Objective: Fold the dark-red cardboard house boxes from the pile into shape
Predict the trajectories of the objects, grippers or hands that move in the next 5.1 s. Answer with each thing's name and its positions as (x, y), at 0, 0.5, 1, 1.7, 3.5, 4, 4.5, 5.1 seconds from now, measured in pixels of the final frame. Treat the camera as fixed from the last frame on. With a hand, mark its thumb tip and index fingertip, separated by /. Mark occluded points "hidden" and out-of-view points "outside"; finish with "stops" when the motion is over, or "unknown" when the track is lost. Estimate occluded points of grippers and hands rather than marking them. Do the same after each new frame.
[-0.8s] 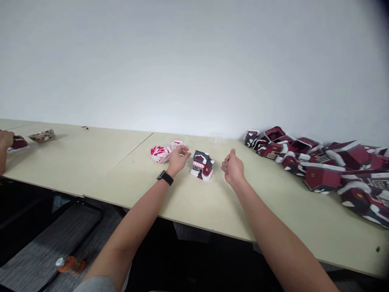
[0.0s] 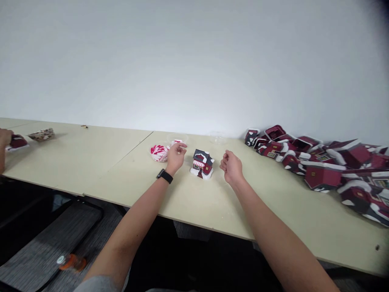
dark-red cardboard house box: (202, 164) (202, 164) (202, 164) (202, 164) (93, 154) (72, 144) stops
left hand: (185, 150)/(187, 147) (187, 151)/(189, 149) (185, 153)/(188, 150) (186, 154)/(189, 151) (101, 153)/(84, 157) (106, 139)/(108, 150) (206, 163)/(215, 155) (197, 155)/(199, 149)
right hand: (225, 151)/(227, 157) (220, 153)/(225, 153) (220, 153)/(226, 153) (219, 155)/(224, 153) (204, 158)/(202, 153) (208, 154)/(210, 151) (225, 148)/(224, 148) (256, 152)/(260, 146)

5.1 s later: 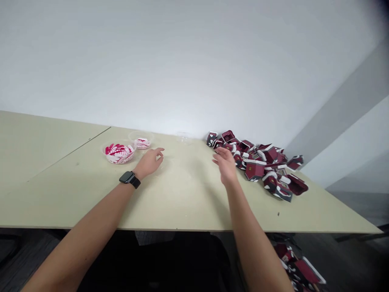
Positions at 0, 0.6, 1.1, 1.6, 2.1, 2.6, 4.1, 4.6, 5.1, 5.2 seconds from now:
dark-red cardboard house box: (254, 170) (253, 169) (253, 168) (254, 166) (192, 157) (171, 158) stops
red-and-white striped awning piece: hidden hidden hidden hidden hidden hidden hidden (117, 150) (155, 144) (164, 148)
left hand: (163, 157)/(165, 151) (163, 160)/(167, 153) (162, 161)/(167, 157) (162, 162)/(166, 159) (175, 171)/(169, 144) (172, 165)/(169, 152) (114, 153)/(116, 154) (113, 150)/(118, 150) (152, 145)/(158, 140) (161, 151)/(166, 147)
right hand: (214, 154)/(217, 149) (247, 173)/(255, 173) (243, 173)/(265, 170) (246, 171)/(266, 167) (192, 155)/(208, 139) (181, 151)/(188, 145) (173, 159)/(183, 150) stops

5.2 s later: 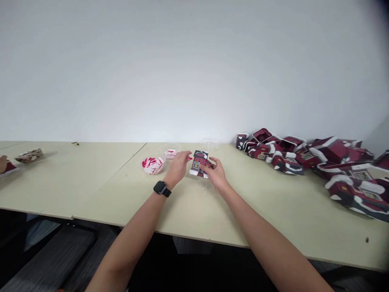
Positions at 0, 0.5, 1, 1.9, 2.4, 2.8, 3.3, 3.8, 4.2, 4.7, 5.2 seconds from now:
red-and-white striped awning piece: (190, 156) (196, 162) stops
left hand: (187, 158)/(192, 154) (193, 163)/(197, 163) (194, 163)/(200, 161) (192, 164)/(201, 164) (196, 160)/(197, 156) (197, 162)/(199, 159) (198, 163)/(199, 158) (198, 161)/(199, 159) (198, 161)/(198, 161) stops
right hand: (199, 164)/(209, 158) (197, 165)/(206, 159) (197, 166)/(206, 159) (196, 167)/(205, 159) (197, 165)/(205, 155) (198, 162)/(200, 157) stops

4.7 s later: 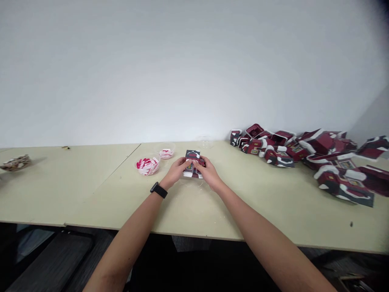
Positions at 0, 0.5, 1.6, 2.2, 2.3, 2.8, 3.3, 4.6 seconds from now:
red-and-white striped awning piece: (192, 162) (192, 163) (192, 162) (192, 162) (192, 162) (191, 167) (191, 169) (191, 170)
left hand: (193, 160)/(193, 160) (193, 160)/(193, 161) (192, 160)/(193, 161) (192, 160)/(193, 162) (192, 160)/(193, 162) (192, 164)/(192, 161) (191, 168)/(192, 161) (189, 170)/(194, 163)
right hand: (193, 160)/(195, 157) (193, 160)/(195, 157) (193, 160)/(195, 157) (193, 160)/(195, 157) (192, 160)/(195, 157) (191, 166)/(196, 157) (191, 169)/(196, 157) (195, 171)/(195, 159)

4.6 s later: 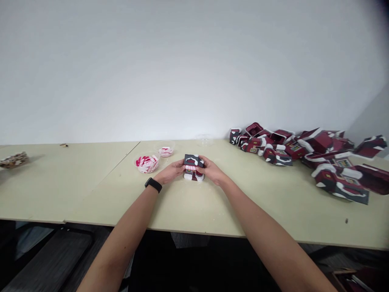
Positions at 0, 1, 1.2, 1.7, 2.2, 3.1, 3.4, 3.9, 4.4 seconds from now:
dark-red cardboard house box: (194, 167) (194, 166) (194, 167) (194, 165) (194, 162) (201, 156) (197, 159) (194, 159) (193, 161)
red-and-white striped awning piece: (190, 168) (189, 167) (189, 168) (189, 165) (188, 164) (184, 158) (187, 160) stops
left hand: (189, 168)/(194, 161) (187, 161)/(183, 165) (187, 160)/(183, 171) (188, 160)/(186, 169) (189, 158)/(185, 168) (186, 155)/(186, 164) (190, 159)/(189, 167) stops
right hand: (195, 169)/(195, 157) (191, 169)/(196, 158) (191, 170)/(196, 158) (192, 170)/(196, 157) (191, 167)/(196, 154) (198, 160)/(206, 149) (194, 164)/(199, 151) (193, 165)/(196, 150) (193, 166)/(195, 151)

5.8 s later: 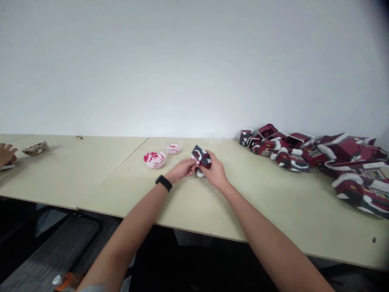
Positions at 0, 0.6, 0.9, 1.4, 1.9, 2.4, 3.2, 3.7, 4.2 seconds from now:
left hand: (198, 158)/(196, 166) (201, 160)/(196, 168) (199, 160)/(193, 168) (200, 165)/(193, 171) (199, 166)/(191, 172) (197, 161)/(191, 158) (199, 163)/(199, 162) (199, 163)/(199, 164) (196, 161)/(199, 159)

